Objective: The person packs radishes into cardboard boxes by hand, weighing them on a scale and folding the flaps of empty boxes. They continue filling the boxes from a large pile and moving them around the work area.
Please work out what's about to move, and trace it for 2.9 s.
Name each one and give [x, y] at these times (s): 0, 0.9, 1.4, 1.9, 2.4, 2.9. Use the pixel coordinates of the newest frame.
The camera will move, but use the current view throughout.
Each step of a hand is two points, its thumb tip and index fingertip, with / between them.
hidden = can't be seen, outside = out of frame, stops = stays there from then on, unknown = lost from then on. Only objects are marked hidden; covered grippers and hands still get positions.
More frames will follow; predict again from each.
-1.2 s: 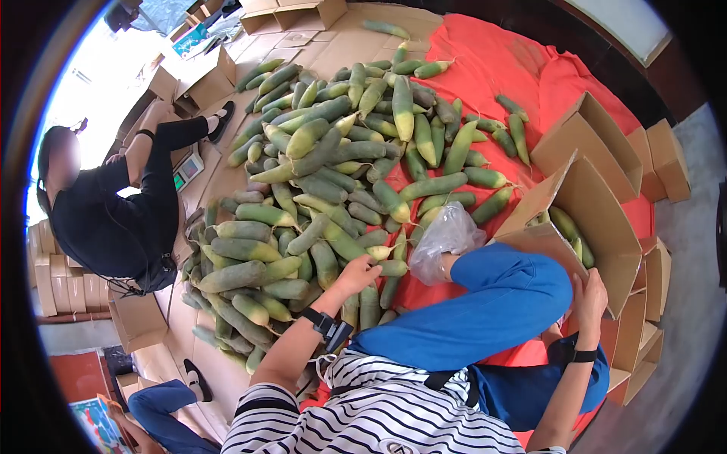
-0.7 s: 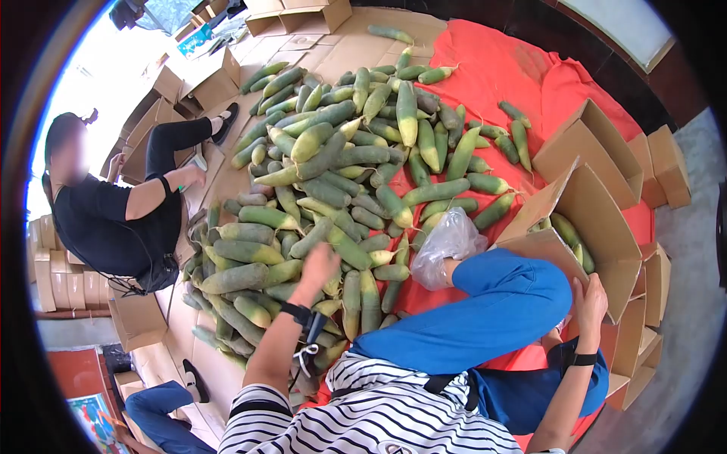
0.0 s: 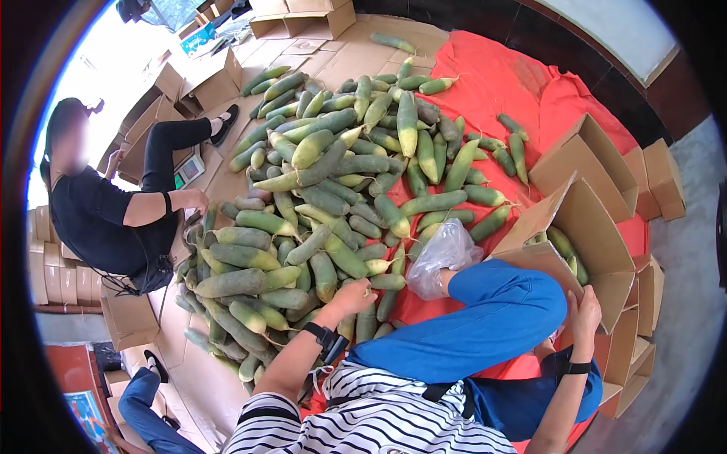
long green radish: [327, 161] [331, 167] [447, 210] [572, 262] [567, 256] [567, 256]
left hand: [372, 294]/[366, 283] [317, 209]/[305, 189] [421, 264]/[415, 234] [566, 265]/[576, 242] [319, 255]/[308, 235] [347, 263]/[343, 241]

